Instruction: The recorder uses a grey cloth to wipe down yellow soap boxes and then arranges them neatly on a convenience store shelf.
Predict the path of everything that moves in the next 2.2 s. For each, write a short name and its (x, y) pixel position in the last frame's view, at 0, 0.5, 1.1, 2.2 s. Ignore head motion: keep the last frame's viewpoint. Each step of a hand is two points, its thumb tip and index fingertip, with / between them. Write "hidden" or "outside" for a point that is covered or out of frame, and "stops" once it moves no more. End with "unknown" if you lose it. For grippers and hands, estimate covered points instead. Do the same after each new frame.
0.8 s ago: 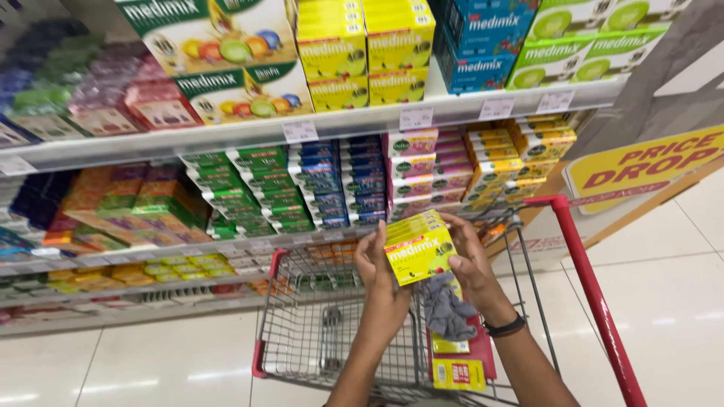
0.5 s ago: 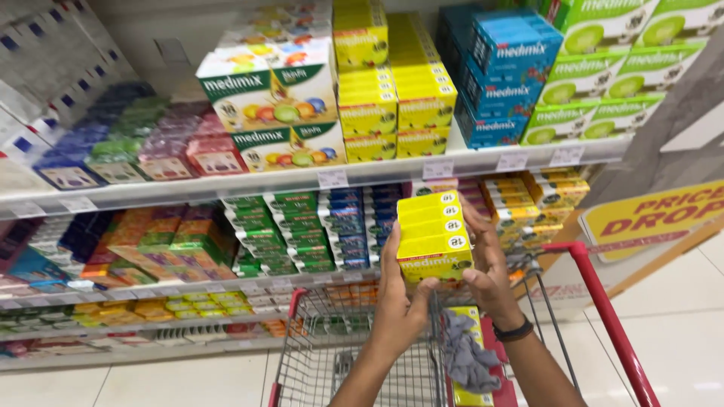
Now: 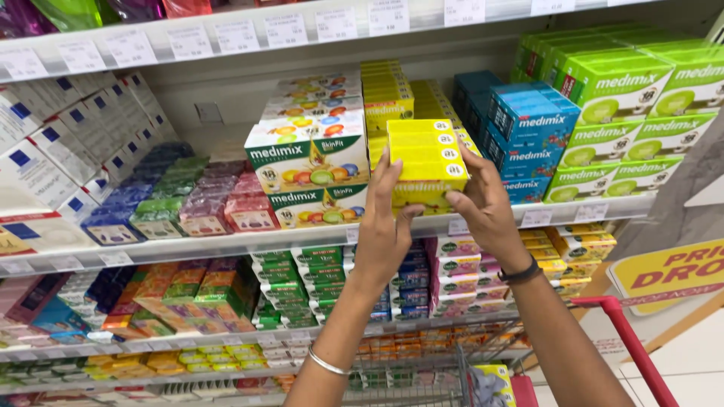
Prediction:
yellow Medimix soap multipack: (425, 165) (398, 141) (394, 137) hidden
left hand: (415, 205)/(395, 164) (397, 172)/(375, 141) (393, 168)/(375, 136) outside
right hand: (448, 198)/(459, 151) (420, 166)/(427, 127) (405, 171)/(421, 120) outside

